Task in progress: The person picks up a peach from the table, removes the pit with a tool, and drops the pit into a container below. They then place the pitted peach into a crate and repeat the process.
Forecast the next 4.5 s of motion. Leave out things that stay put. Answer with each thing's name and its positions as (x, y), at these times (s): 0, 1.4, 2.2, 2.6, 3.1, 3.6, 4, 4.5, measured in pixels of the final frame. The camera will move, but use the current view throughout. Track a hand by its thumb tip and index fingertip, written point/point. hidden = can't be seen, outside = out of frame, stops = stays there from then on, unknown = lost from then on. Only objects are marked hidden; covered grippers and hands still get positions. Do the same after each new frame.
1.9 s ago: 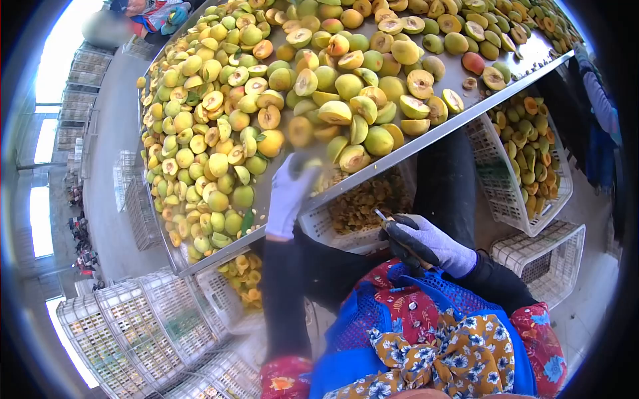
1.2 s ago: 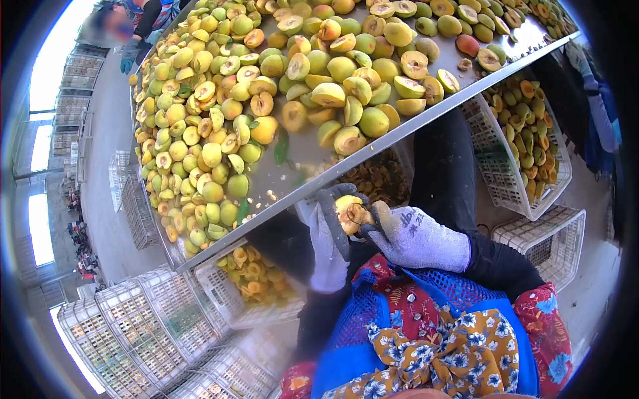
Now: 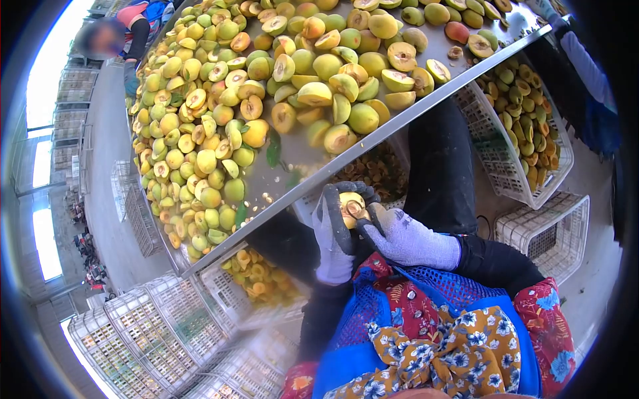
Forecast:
wooden-handled pitting tool: (363, 214) (384, 208) (381, 194) (364, 209) (376, 228) (381, 228) (391, 227) (394, 207)
yellow peach half: (351, 208) (275, 241) hidden hidden hidden hidden hidden hidden
yellow peach half: (338, 139) (338, 139) (318, 159) (346, 203) (357, 205) (369, 204) (376, 208) (339, 207)
left hand: (334, 192)/(355, 187) (266, 235)/(254, 227) (318, 160)/(301, 145) (317, 192)/(338, 183) (331, 204)/(351, 190) (346, 195)/(364, 188) (360, 197)/(375, 191) (313, 198)/(337, 191)
right hand: (362, 234)/(367, 225) (385, 195)/(373, 216) (381, 205)/(382, 208) (367, 227)/(374, 216) (374, 211)/(375, 243) (381, 212)/(381, 242) (389, 211)/(394, 241) (396, 194)/(387, 219)

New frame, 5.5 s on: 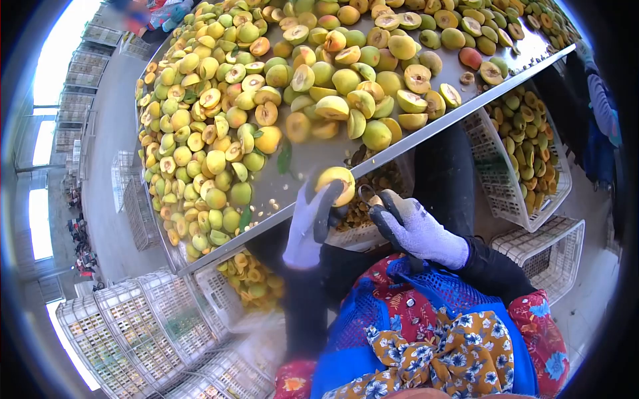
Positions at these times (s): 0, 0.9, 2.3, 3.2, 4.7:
wooden-handled pitting tool: (374, 200) (370, 223) (394, 276) (373, 236) (382, 274)
yellow-green peach half: (335, 186) (357, 213) (378, 255) hidden hidden
yellow peach half: (297, 127) (297, 127) (297, 127) (297, 127) (370, 243)
left hand: (333, 178)/(336, 173) (340, 211)/(350, 198) (373, 255)/(372, 241) (262, 174)/(246, 161) (358, 246)/(363, 235)
right hand: (375, 218)/(378, 212) (374, 252)/(372, 234) (391, 266)/(380, 278) (372, 234)/(366, 248) (383, 261)/(384, 282)

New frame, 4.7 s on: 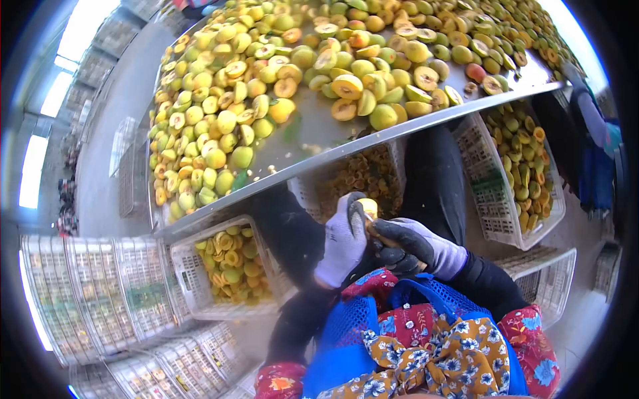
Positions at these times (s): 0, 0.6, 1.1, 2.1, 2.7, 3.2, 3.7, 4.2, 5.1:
wooden-handled pitting tool: (377, 234) (390, 203) (393, 188) (372, 187) (380, 196) (391, 226) (378, 205) (364, 190) (386, 211)
yellow peach half: (366, 209) (272, 221) hidden hidden hidden hidden hidden hidden hidden
orange-yellow peach half: (282, 110) (282, 110) (300, 124) (360, 175) (369, 187) (366, 186) hidden hidden hidden
yellow peach half: hidden hidden hidden (281, 153) (281, 153) (281, 153) (281, 153) (332, 176) (362, 195)
left hand: (354, 205)/(361, 199) (270, 219)/(263, 213) (301, 111)/(283, 94) (334, 163)/(348, 159) (343, 171)/(359, 172) (370, 186)/(359, 171) (265, 163)/(240, 155) (311, 158)/(330, 158) (348, 182)/(358, 182)
right hand: (381, 220)/(379, 245) (401, 192)/(397, 213) (395, 179)/(396, 201) (370, 209)/(376, 196) (381, 211)/(392, 207) (391, 210)/(389, 235) (379, 194)/(370, 213) (373, 209)/(368, 198) (378, 211)/(380, 235)

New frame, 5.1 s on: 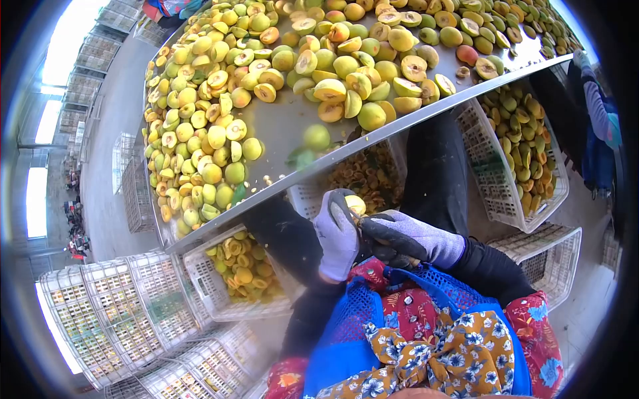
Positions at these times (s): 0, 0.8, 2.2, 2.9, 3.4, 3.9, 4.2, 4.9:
wooden-handled pitting tool: (374, 227) (383, 208) (369, 200) (364, 215) (369, 219) (389, 228) (383, 229) (363, 190)
yellow peach half: (353, 206) (337, 204) hidden hidden hidden hidden hidden hidden
green-skinned peach half: (316, 138) (316, 138) (349, 187) (352, 200) (358, 205) (370, 206) (371, 201) (353, 221)
green leaf: (301, 157) (301, 157) (368, 173) (344, 170) (328, 196) (340, 192) (338, 190) (326, 204)
left hand: (337, 196)/(348, 194) (321, 199)/(328, 191) (325, 184)/(337, 168) (345, 211)/(331, 186) (344, 195)/(363, 192) (351, 194)/(372, 194) (348, 186)/(378, 188) (344, 213)/(339, 197)
right hand: (366, 229)/(371, 249) (391, 197)/(387, 219) (373, 215)/(380, 205) (367, 217)/(362, 237) (363, 224)/(364, 238) (385, 210)/(388, 233) (381, 213)/(376, 237) (357, 209)/(365, 190)

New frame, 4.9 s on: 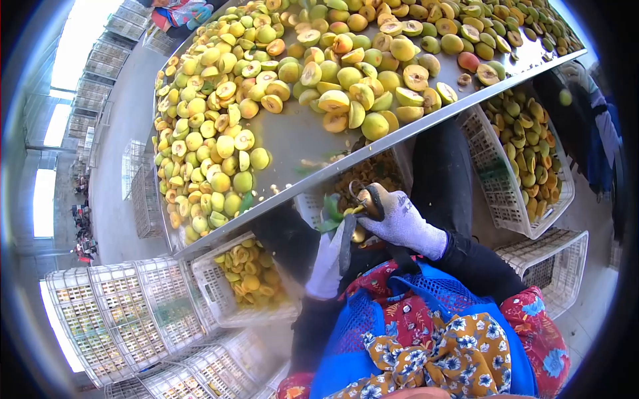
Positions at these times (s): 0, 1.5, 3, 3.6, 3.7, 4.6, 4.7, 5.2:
wooden-handled pitting tool: (365, 199) outside (437, 91) (384, 164) (361, 174) (351, 210) (356, 211) (365, 216)
yellow peach half: hidden hidden (299, 169) (291, 150) (310, 166) (349, 202) (356, 202) (362, 205)
left hand: (348, 221)/(343, 206) (221, 55)/(207, 53) (286, 77)/(277, 73) (279, 135)/(279, 123) (267, 149)/(286, 140) (313, 187)/(332, 183) (320, 186)/(339, 185) (332, 189)/(350, 186)
right hand: (360, 217)/(367, 198) (385, 5)/outside (432, 95)/(426, 75) (382, 182)/(381, 151) (364, 193)/(366, 168) (350, 227)/(361, 214) (354, 225)/(366, 215) (359, 223)/(363, 223)

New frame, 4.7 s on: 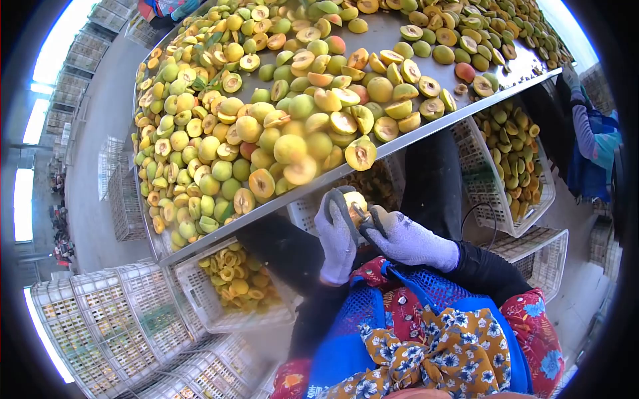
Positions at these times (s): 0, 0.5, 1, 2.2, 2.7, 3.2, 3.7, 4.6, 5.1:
wooden-handled pitting tool: (365, 217) (375, 222) (389, 235) (366, 219) (354, 223) (349, 231) (359, 230) stops
yellow peach half: (354, 205) (361, 209) (368, 218) (221, 273) hidden hidden hidden hidden hidden
yellow peach half: (261, 184) (261, 184) (261, 184) (261, 184) (275, 196) (333, 226) (346, 221) (348, 215) (353, 217)
left hand: (332, 194)/(347, 191) (343, 197)/(358, 192) (354, 197)/(371, 199) (222, 259)/(201, 264) (278, 193)/(264, 183) (304, 217)/(323, 207) (330, 216)/(340, 207) (325, 209)/(338, 193) (342, 226)/(346, 208)
right hand: (365, 232)/(374, 221) (372, 230)/(371, 229) (381, 224)/(378, 246) (369, 209)/(358, 211) (360, 238)/(362, 226) (350, 249)/(361, 233) (359, 240)/(362, 243) (369, 243)/(375, 229) (362, 240)/(361, 243)

